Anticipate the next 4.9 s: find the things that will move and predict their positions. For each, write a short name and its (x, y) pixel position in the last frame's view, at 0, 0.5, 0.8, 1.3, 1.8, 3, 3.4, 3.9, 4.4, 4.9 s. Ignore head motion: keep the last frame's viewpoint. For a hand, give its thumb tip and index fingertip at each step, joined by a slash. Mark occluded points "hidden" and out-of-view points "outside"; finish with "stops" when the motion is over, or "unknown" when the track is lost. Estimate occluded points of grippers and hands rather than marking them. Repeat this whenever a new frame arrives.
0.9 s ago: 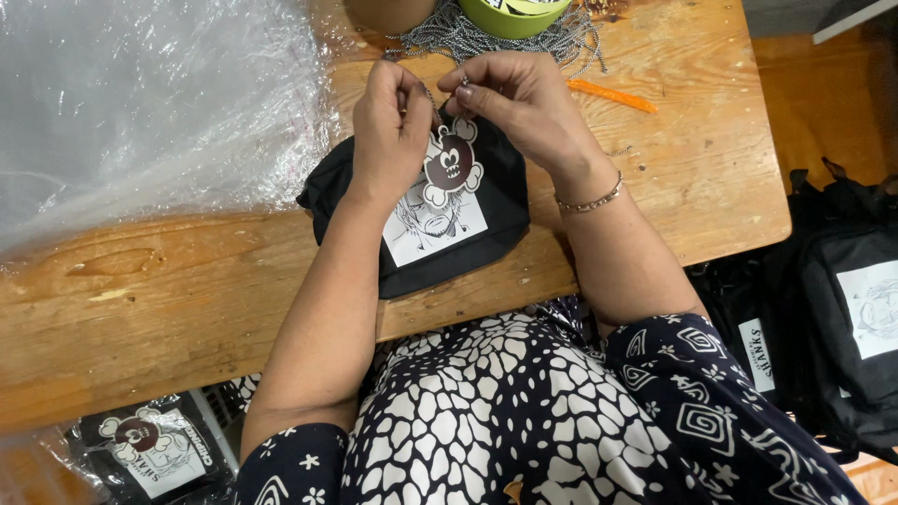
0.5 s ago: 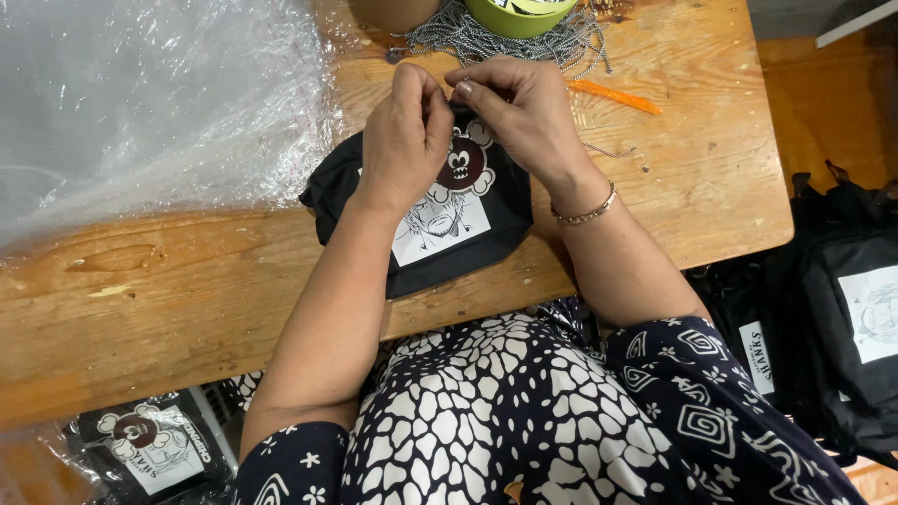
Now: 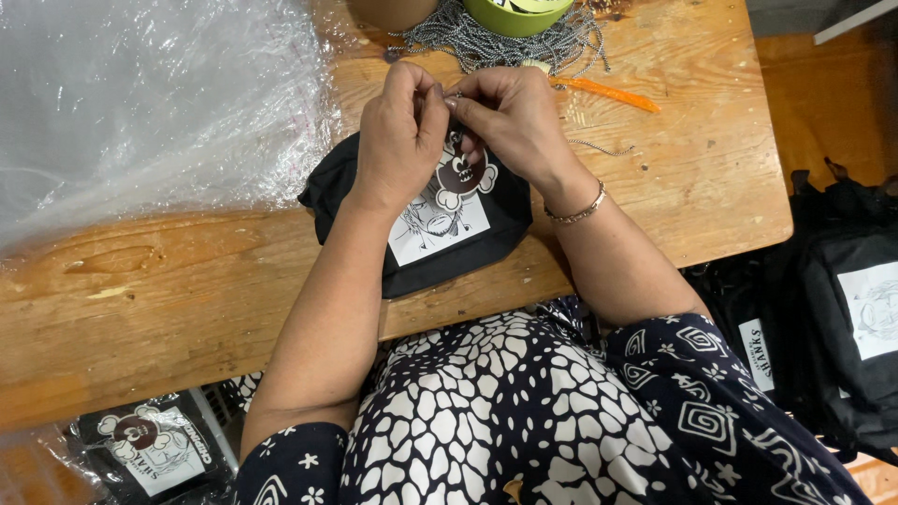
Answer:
skull-and-crossbones tag with ball chain: (460, 166) (482, 198) (466, 173) (485, 180) (482, 178) (480, 178) (480, 179) (477, 179) (480, 173) (484, 173)
left hand: (434, 91)/(431, 97) (465, 128)/(443, 106) (448, 122)/(433, 119) (457, 122)/(432, 121) (451, 116)/(418, 119) (434, 105)/(429, 106) (448, 103)/(452, 87) (444, 109)/(446, 106) (450, 108)/(434, 116) (447, 121)/(451, 114)
right hand: (445, 99)/(448, 113) (470, 158)/(478, 168) (453, 121)/(457, 133) (467, 125)/(476, 138) (474, 119)/(479, 132) (476, 119)/(480, 129) (471, 115)/(478, 127) stops

